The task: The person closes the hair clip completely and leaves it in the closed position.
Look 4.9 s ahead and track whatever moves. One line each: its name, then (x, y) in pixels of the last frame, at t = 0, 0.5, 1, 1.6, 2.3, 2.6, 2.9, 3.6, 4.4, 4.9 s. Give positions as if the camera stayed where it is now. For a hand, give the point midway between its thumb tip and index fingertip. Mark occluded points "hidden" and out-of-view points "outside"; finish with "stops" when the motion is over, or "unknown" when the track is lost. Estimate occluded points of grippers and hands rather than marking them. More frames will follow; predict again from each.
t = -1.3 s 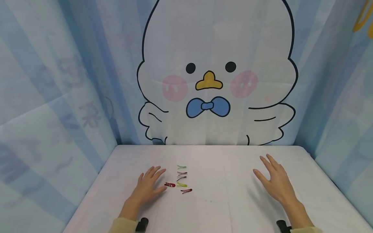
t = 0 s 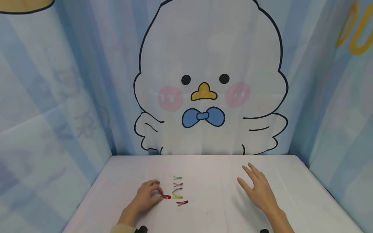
red snap hair clip: (166, 197) (166, 197) (167, 190) (175, 187) (180, 184) (183, 182) (186, 182) (195, 183) (203, 184) (202, 187)
left hand: (164, 195) (163, 196) (164, 191) (172, 186) (177, 183) (179, 181) (183, 182) (191, 181) (199, 181) (200, 183)
right hand: (241, 172) (239, 172) (236, 172) (236, 173) (233, 172) (232, 172) (231, 172) (225, 174) (210, 178) (207, 184)

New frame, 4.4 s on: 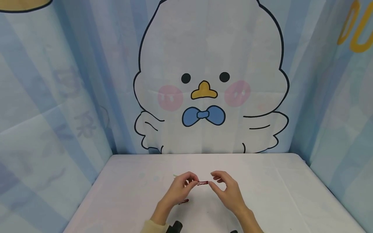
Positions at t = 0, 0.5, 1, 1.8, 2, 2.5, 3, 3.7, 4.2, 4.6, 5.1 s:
red snap hair clip: (203, 183) (202, 185) (202, 185) (201, 185) (201, 185) (200, 182) (202, 178) (211, 171) (216, 169) (217, 169) (219, 168)
left hand: (199, 180) (200, 182) (200, 183) (198, 184) (198, 183) (197, 180) (192, 178) (179, 191) (176, 196) (178, 199) (180, 200)
right hand: (210, 177) (207, 183) (206, 184) (204, 183) (204, 182) (203, 183) (206, 179) (215, 172) (219, 170) (220, 170) (222, 168)

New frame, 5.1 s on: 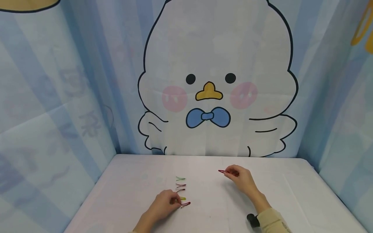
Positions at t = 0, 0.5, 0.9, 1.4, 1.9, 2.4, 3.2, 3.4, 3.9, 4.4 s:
red snap hair clip: (223, 172) (227, 173) (229, 177) (231, 182) stops
red snap hair clip: (185, 205) (184, 203) (184, 201) (185, 198) (184, 194) (185, 193) (194, 186) (196, 185) (201, 184) (201, 184)
left hand: (182, 203) (181, 202) (180, 200) (181, 198) (181, 194) (182, 191) (190, 184) (192, 183) (197, 181) (199, 183)
right hand: (227, 172) (230, 173) (232, 177) (233, 181) (235, 182) (237, 178) (229, 174) (224, 176) (211, 180) (206, 183)

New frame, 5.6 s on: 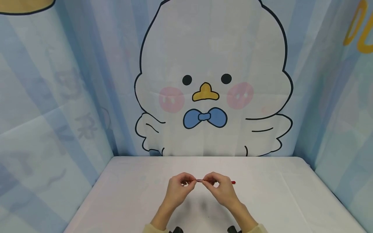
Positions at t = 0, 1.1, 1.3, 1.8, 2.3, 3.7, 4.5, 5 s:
red snap hair clip: (199, 181) (206, 177) (210, 176) (219, 176) (225, 178) (229, 187) hidden hidden
yellow snap hair clip: (179, 199) (179, 199) (179, 199) (179, 199) (179, 199) (181, 192) (193, 185) (200, 185)
left hand: (197, 180) (184, 183) (179, 186) (177, 193) (176, 195) (178, 191) (189, 182) (195, 182)
right hand: (204, 180) (211, 178) (214, 177) (223, 177) (228, 178) (232, 184) (222, 180) (210, 183)

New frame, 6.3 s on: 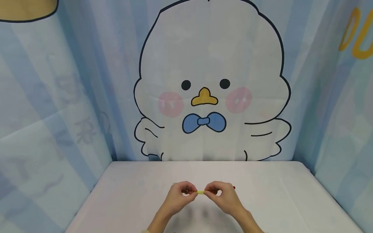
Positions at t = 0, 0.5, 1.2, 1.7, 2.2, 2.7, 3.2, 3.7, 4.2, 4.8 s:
yellow snap hair clip: (200, 192) (199, 193) (199, 189) (201, 188) (203, 183) (206, 182) (212, 181) (219, 181) (225, 185) (229, 194)
left hand: (198, 191) (196, 191) (196, 188) (197, 186) (192, 184) (186, 184) (177, 187) (173, 190) (172, 195) (174, 198)
right hand: (205, 190) (204, 191) (204, 188) (204, 188) (207, 185) (211, 183) (217, 182) (223, 182) (229, 186) (233, 193)

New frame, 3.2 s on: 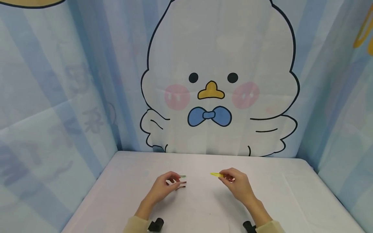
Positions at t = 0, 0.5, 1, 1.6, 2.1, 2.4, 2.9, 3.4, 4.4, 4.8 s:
yellow snap hair clip: (216, 175) (223, 175) (228, 179) (232, 188) (231, 190) (231, 190) (231, 190) (232, 191) (232, 191) hidden
dark red snap hair clip: (181, 187) (181, 187) (181, 187) (181, 187) (181, 189) (180, 188) (181, 186) (183, 183) (196, 175) (204, 178)
left hand: (181, 179) (177, 182) (176, 186) (177, 189) (177, 187) (177, 185) (177, 184) (180, 181) (192, 173) (198, 175)
right hand: (221, 176) (227, 176) (232, 180) (236, 187) (235, 189) (235, 190) (236, 188) (235, 182) (224, 176) (212, 176)

